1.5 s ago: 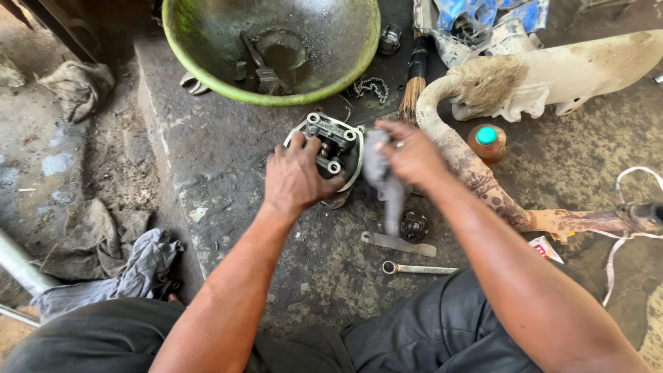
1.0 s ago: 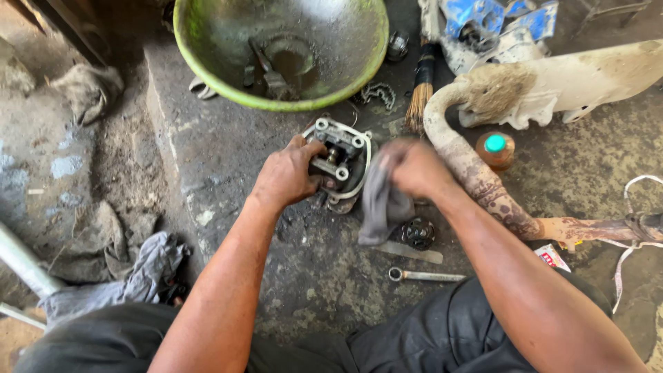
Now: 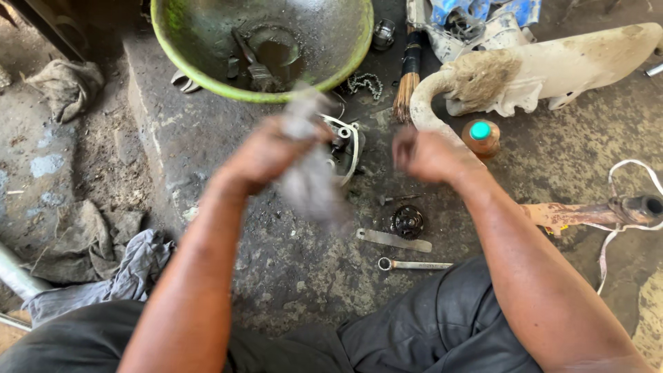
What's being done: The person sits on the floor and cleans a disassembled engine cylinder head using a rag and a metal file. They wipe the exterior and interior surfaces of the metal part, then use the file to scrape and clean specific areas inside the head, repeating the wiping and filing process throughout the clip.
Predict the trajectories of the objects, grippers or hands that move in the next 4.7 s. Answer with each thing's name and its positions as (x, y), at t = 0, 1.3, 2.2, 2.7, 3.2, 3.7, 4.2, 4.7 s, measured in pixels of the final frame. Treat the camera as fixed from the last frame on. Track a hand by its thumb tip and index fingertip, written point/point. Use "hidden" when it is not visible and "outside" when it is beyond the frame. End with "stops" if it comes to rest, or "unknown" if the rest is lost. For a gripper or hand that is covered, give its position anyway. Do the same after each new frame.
grey cleaning rag: (311, 171) (289, 201) (276, 190) (276, 190) (278, 190) (282, 166) (327, 179) (395, 167)
flat metal file: (395, 240) (377, 140) (363, 158) (351, 155) (350, 149) (406, 145) (410, 139) (434, 117)
left hand: (325, 140)/(329, 135) (338, 175)/(342, 157) (317, 165)/(304, 136) (315, 161)/(301, 137) (315, 160)/(301, 138) (303, 120)/(302, 114) (330, 120)/(339, 116) (339, 134)/(322, 128)
right hand: (390, 166)/(386, 162) (395, 131)/(407, 113) (378, 162)/(371, 156) (376, 164)/(366, 162) (372, 159)/(367, 161) (398, 147)/(392, 144) (378, 162)/(380, 148) (406, 143)/(413, 148)

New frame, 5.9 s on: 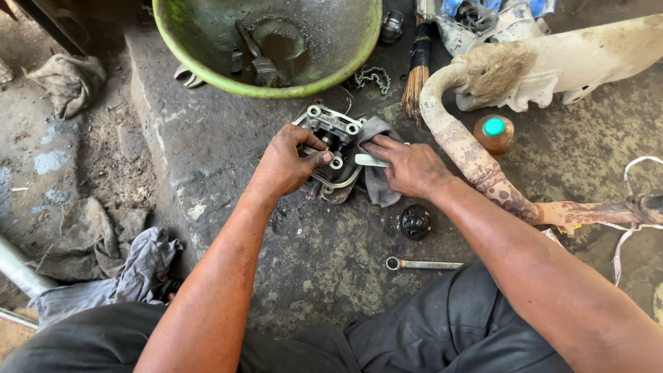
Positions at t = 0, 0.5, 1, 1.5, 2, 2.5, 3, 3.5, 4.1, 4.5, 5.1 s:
grey cleaning rag: (379, 166) (374, 149) (376, 152) (378, 174) (380, 150) (365, 184) (362, 186) (363, 173) (358, 194) (389, 206) (360, 191)
flat metal file: (375, 161) (353, 202) (359, 172) (370, 168) (355, 188) (367, 167) (357, 188) (341, 212) (356, 158) (353, 161) (350, 164)
right hand: (381, 173)/(366, 153) (373, 190)/(353, 178) (376, 173)/(357, 168) (383, 176)/(362, 168) (374, 181)/(365, 180) (370, 176)/(365, 179) (363, 184)/(356, 181) (365, 196)/(368, 178) (353, 174)/(355, 151) (390, 188)/(377, 177) (354, 170)/(346, 156)

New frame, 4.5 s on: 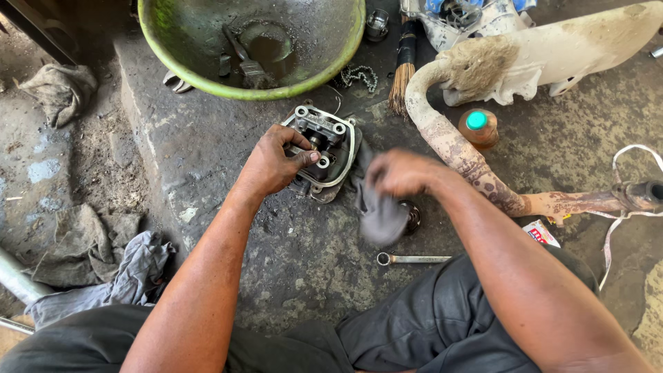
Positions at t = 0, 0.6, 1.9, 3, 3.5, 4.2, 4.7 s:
grey cleaning rag: (379, 205) (351, 191) (368, 185) (307, 192) (308, 192) (304, 196) (308, 206)
flat metal file: (343, 161) (340, 164) (400, 158) (341, 152) (360, 164) (388, 180) (372, 181)
left hand: (319, 159)/(307, 151) (319, 159)/(306, 150) (346, 164)/(330, 131) (303, 158)/(280, 158) (302, 155)/(283, 156) (302, 158)/(284, 162) (327, 176)/(325, 170)
right hand: (379, 187)/(367, 177) (344, 170)/(335, 156) (373, 159)/(358, 147) (355, 160)/(346, 151) (356, 164)/(350, 162) (360, 169)/(360, 169) (369, 180)/(371, 177)

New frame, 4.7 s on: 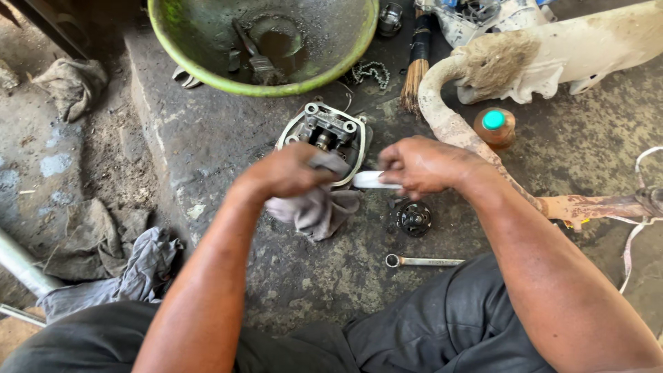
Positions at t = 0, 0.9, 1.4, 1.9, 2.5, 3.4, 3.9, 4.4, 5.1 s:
grey cleaning rag: (315, 205) (308, 191) stops
flat metal file: (381, 180) (355, 158) (409, 163) (354, 161) (354, 155) (354, 159) (362, 146) (359, 150) (356, 155)
left hand: (334, 174)/(333, 168) (306, 154)/(299, 136) stops
right hand: (378, 178)/(380, 176) (370, 159)/(367, 159) (392, 170)/(381, 151) (358, 167)/(360, 165) (359, 164)/(355, 161) (355, 163)/(353, 164) (372, 150)/(369, 147) (364, 167)/(365, 168) (384, 158)/(361, 151)

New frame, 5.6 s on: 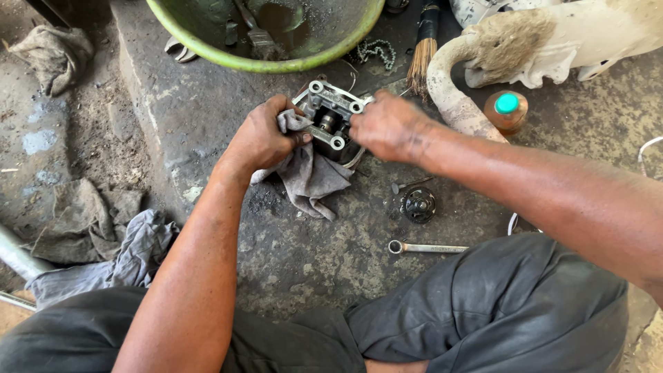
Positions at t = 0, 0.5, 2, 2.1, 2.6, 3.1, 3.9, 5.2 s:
grey cleaning rag: (309, 176) (307, 176) (369, 185) (369, 189) stops
flat metal file: (366, 103) (354, 106) hidden (393, 127) (381, 117) (387, 179) (411, 134) (392, 162)
left hand: (308, 141)/(294, 119) (307, 138)/(294, 117) (347, 133)/(340, 122) (347, 133)/(343, 124) (337, 168)/(335, 82) (341, 163)/(328, 92) (346, 167)/(326, 90) (336, 167)/(324, 93)
right hand: (369, 133)/(367, 134) (369, 138)/(382, 135) (375, 150)/(371, 138) (365, 144)/(358, 137) (368, 145)/(354, 138) (357, 157)/(360, 146) (376, 136)/(362, 130) (354, 155)/(360, 162)

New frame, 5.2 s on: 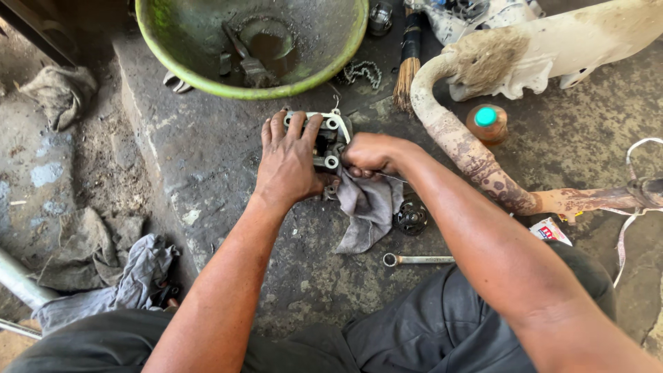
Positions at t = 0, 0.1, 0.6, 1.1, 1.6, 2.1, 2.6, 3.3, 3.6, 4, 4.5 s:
metal engine cylinder head: (315, 150) (315, 151) (314, 149) (318, 149) (315, 150) (317, 150) (318, 150) (318, 153) (317, 154) (318, 157) (305, 169)
grey cleaning rag: (368, 205) (368, 202) (366, 201) (368, 204) (364, 209) (374, 183) (365, 205) (365, 205) (365, 205) (365, 205) (349, 150)
flat metal file: (387, 175) (387, 173) (382, 161) (376, 148) (368, 145) (360, 142) (353, 139) (375, 134) (369, 127) (368, 179) (355, 162)
left hand: (332, 184)/(317, 114) (334, 184)/(316, 113) (334, 183)/(316, 113) (334, 183)/(320, 113) (329, 184)/(315, 114) (331, 182)/(316, 114) (333, 180)/(316, 114) (330, 179)/(321, 116) (330, 181)/(321, 117) (327, 184)/(320, 116) (336, 175)/(290, 110)
right hand: (350, 170)/(356, 176) (355, 151)/(361, 164) (357, 157)/(344, 147) (355, 153)/(345, 144) (351, 158)/(348, 156) (371, 115)/(371, 127) (369, 146)/(353, 128) (370, 158)/(361, 161) (365, 148)/(368, 164) (367, 177)/(369, 169) (346, 180)/(355, 133)

